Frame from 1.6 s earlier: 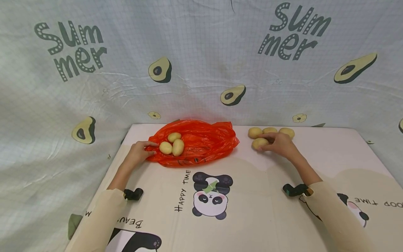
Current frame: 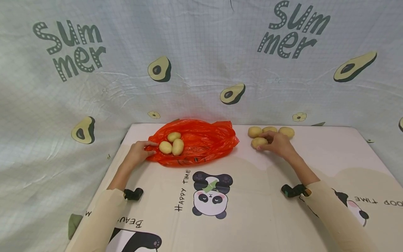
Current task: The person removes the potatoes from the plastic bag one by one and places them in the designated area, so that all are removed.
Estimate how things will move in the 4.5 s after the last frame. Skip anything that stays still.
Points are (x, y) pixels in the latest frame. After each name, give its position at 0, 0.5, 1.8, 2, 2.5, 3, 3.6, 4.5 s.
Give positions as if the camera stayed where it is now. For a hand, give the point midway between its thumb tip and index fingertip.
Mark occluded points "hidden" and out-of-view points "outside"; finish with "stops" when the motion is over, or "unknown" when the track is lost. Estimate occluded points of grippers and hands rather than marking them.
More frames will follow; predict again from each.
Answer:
right hand: (256, 142) (258, 143) (259, 138) (258, 138) (246, 141) (235, 145) (226, 146) (214, 145)

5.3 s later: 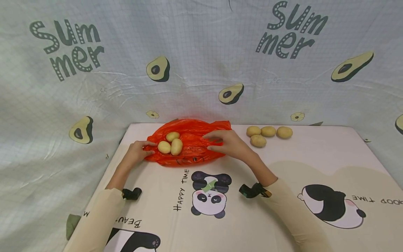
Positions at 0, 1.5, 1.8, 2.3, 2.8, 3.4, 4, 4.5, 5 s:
long yellow potato: (176, 146) (176, 146) (176, 146) (176, 146) (176, 146) (178, 148) (183, 148) (184, 146) (191, 144)
right hand: (203, 144) (185, 141) (183, 139) (180, 140) (177, 142) (175, 149) (180, 150) (181, 149) (187, 146)

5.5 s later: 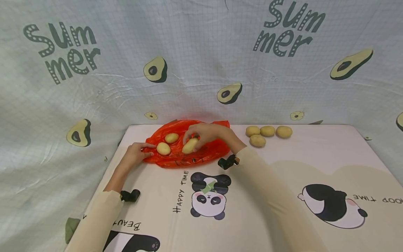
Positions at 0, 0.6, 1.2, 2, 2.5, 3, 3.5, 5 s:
long yellow potato: (191, 146) (194, 146) (207, 142) (222, 137) (231, 136) (243, 134) (249, 134) (266, 136)
right hand: (187, 148) (190, 149) (201, 144) (217, 140) (226, 138) (237, 137) (245, 137) (260, 137)

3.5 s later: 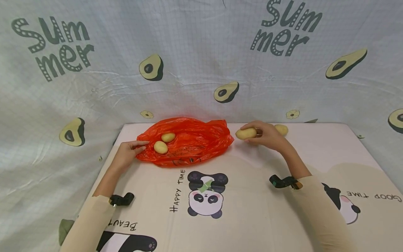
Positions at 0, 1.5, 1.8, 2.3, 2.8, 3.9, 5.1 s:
long yellow potato: (246, 133) (262, 135) (264, 134) (267, 135) (271, 134) (273, 138) (269, 141)
right hand: (241, 136) (257, 136) (258, 135) (261, 136) (266, 136) (269, 139) (265, 142)

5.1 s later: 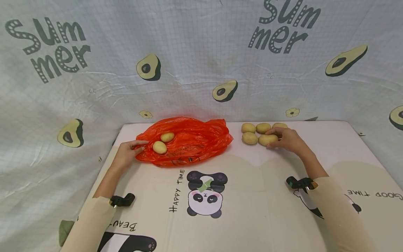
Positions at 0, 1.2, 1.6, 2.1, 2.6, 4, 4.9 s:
right hand: (264, 140) (265, 139) (269, 138) (268, 137) (270, 134) (245, 136) (227, 136)

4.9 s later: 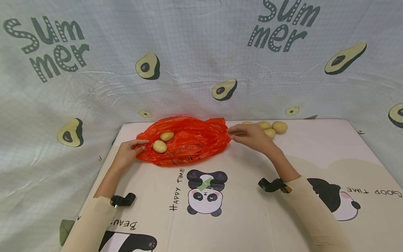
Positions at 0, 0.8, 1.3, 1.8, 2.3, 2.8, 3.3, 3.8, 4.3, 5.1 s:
small yellow potato: (167, 136) (167, 136) (167, 136) (167, 136) (167, 136) (167, 136) (167, 136) (166, 136) (167, 138) (175, 142)
right hand: (227, 135) (214, 136) (206, 134) (197, 133) (186, 127) (175, 132) (165, 135) (162, 139) (163, 141) (168, 146)

